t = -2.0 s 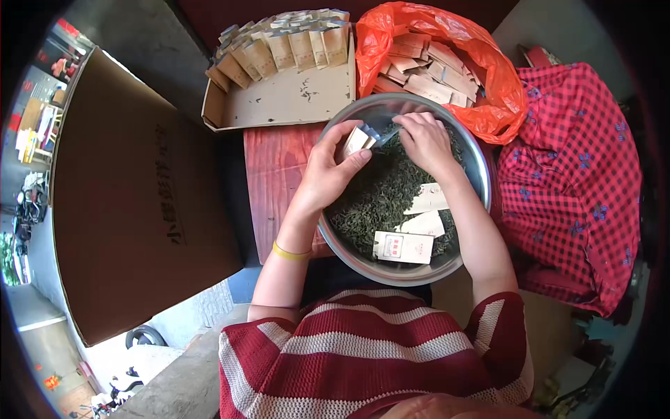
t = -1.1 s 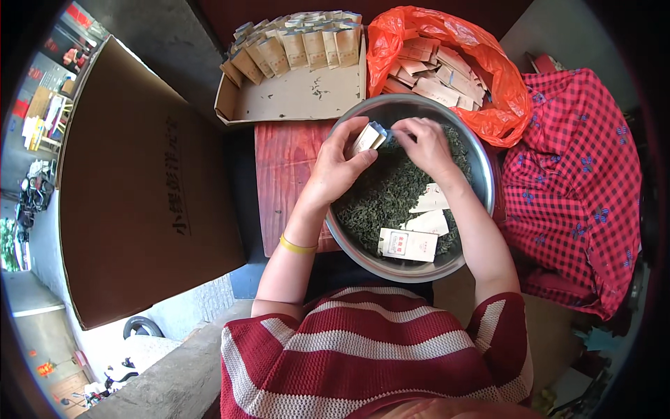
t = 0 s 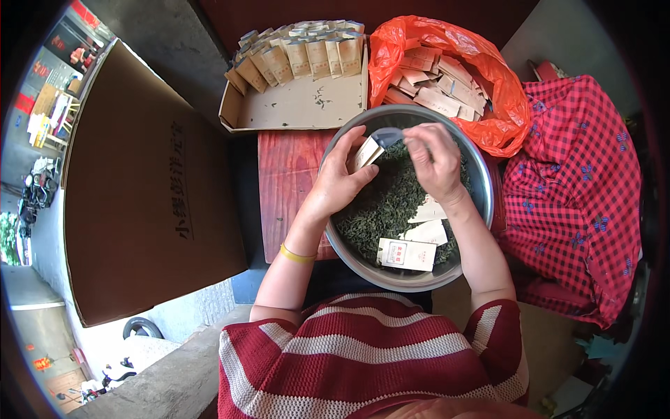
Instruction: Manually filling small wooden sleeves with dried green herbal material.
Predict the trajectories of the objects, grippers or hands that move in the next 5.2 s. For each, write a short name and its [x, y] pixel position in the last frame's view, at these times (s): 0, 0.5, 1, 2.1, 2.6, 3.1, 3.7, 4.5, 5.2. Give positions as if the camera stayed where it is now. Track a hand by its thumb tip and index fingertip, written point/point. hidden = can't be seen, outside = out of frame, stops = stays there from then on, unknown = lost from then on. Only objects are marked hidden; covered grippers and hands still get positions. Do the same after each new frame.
kraft paper tea pouch: [366, 153] [369, 152] [371, 155] [369, 157] [366, 155] [364, 158] [367, 159] [380, 163] [385, 165]
translucent blue plastic spoon: [389, 136] [385, 156] [404, 132] [402, 135] [390, 159] [386, 144] [401, 139] hidden hidden
left hand: [376, 170]/[363, 129] [380, 163]/[367, 133] [381, 167]/[367, 134] [381, 167]/[367, 135] [378, 166]/[364, 134] [377, 166]/[363, 134] [379, 167]/[366, 135] [387, 182]/[385, 160] [387, 182]/[384, 162]
right hand: [408, 140]/[408, 133] [391, 147]/[393, 147] [435, 118]/[424, 120] [429, 126]/[426, 125] [402, 139]/[400, 143] [407, 148]/[408, 143] [427, 131]/[425, 128] [391, 168]/[396, 159] [396, 177]/[398, 159]

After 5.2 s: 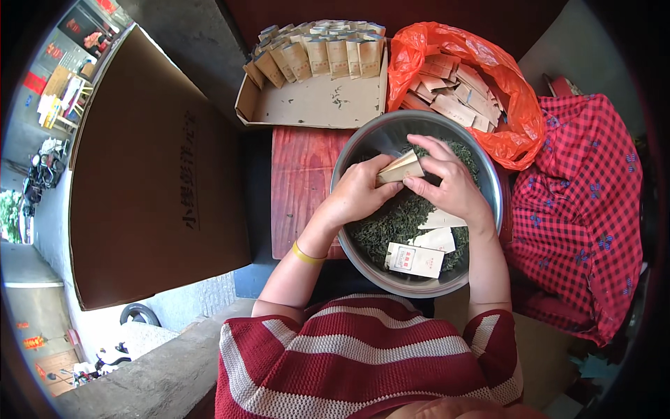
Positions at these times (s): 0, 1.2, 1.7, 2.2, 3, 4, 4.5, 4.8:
kraft paper tea pouch: [399, 169] [394, 163] [397, 167] [393, 176] [392, 195] [293, 85] [262, 73] [259, 80]
left hand: [400, 186]/[398, 165] [403, 175]/[403, 169] [402, 171]/[405, 169] [397, 165]/[398, 175] [398, 174]/[389, 176] [280, 80]/[283, 88] [246, 77]/[243, 79] [249, 80]/[245, 85]

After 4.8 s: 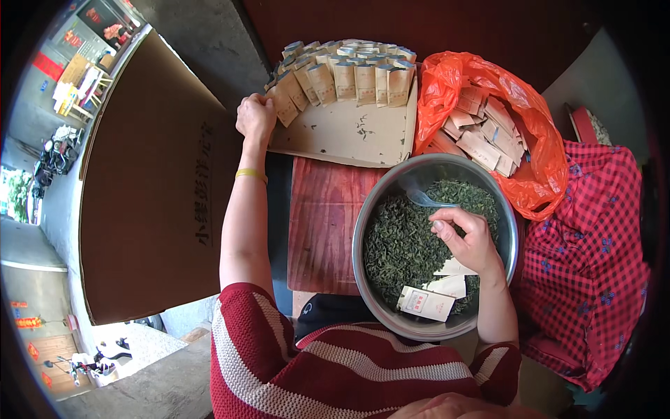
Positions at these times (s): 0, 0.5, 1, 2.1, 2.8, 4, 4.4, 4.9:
kraft paper tea pouch: [455, 267] [455, 267] [467, 262] [429, 223] [417, 203] [419, 218] [417, 222] [414, 222]
left hand: [270, 99]/[265, 103] [270, 99]/[253, 95] [438, 269]/[448, 252] [414, 216]/[416, 195] [422, 223]/[418, 177] [428, 240]/[416, 196] [431, 243]/[419, 203] [429, 241]/[422, 208]
right hand: [438, 223]/[435, 218] [439, 219]/[437, 215] [448, 196]/[447, 191] [440, 214]/[442, 206] [442, 192]/[426, 196] [447, 212]/[434, 208] [434, 218]/[420, 216] [427, 221]/[421, 215]

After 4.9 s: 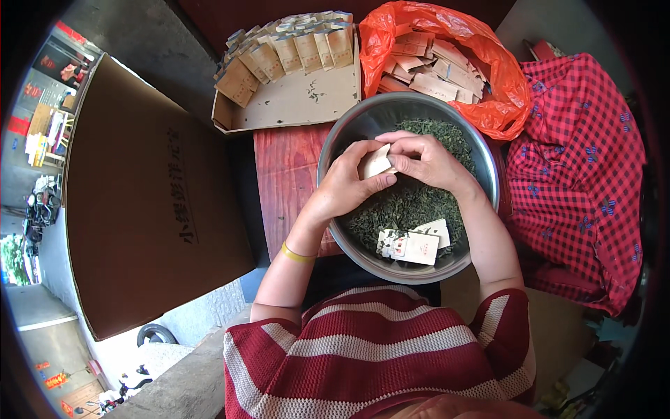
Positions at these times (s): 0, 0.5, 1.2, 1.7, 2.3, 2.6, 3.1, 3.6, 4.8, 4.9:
translucent blue plastic spoon: hidden [384, 141] [392, 134] [383, 134] [402, 136] [394, 139] [400, 123] hidden [398, 129] [390, 142]
kraft paper tea pouch: [377, 162] [363, 148] [366, 148] [364, 150] [366, 153] stops
left hand: [398, 179]/[384, 149] [383, 157]/[365, 132] [384, 159]/[365, 135] [383, 160]/[365, 136] [385, 167]/[366, 139] stops
right hand: [391, 159]/[385, 156] [412, 143]/[417, 138] [410, 130]/[414, 128] [391, 130]/[389, 126] [419, 106]/[409, 123] [421, 116]/[409, 125] [418, 123]/[418, 119] [392, 138]/[395, 149] [418, 120]/[416, 116] [403, 131]/[405, 128]

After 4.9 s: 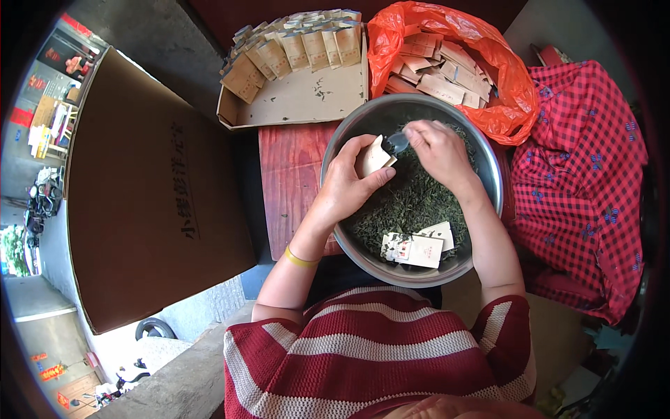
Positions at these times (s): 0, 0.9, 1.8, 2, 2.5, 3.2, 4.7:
kraft paper tea pouch: [375, 156] [376, 157] [374, 161] [376, 161] [372, 159] [394, 165] [395, 170]
left hand: [394, 173]/[377, 142] [394, 172]/[377, 143] [393, 171]/[379, 146] [395, 171]/[381, 145] [392, 168]/[380, 143] [397, 184]/[392, 164] [400, 186]/[396, 169]
right hand: [410, 132]/[411, 129] [433, 116]/[422, 124] [405, 153]/[407, 148] [418, 143]/[417, 139] [405, 162]/[401, 148] [399, 179]/[391, 165] [396, 184]/[389, 165]

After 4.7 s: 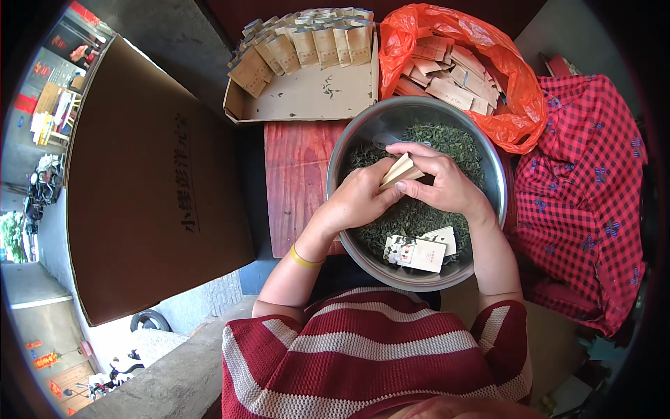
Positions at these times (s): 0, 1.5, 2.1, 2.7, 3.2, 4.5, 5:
kraft paper tea pouch: [401, 172] [393, 169] [389, 171] [387, 179] [385, 175] [389, 187] [398, 157]
left hand: [405, 189]/[402, 172] [397, 165]/[395, 163] [391, 163]/[390, 158] [392, 165]/[391, 168] [387, 161]/[386, 165] [389, 160]/[381, 171] [400, 170]/[396, 154]
right hand: [402, 187]/[396, 167] [409, 171]/[414, 159] [397, 172]/[402, 164] [395, 177]/[402, 173] [381, 198]/[382, 188] [384, 199]/[388, 204] [394, 182]/[403, 181]

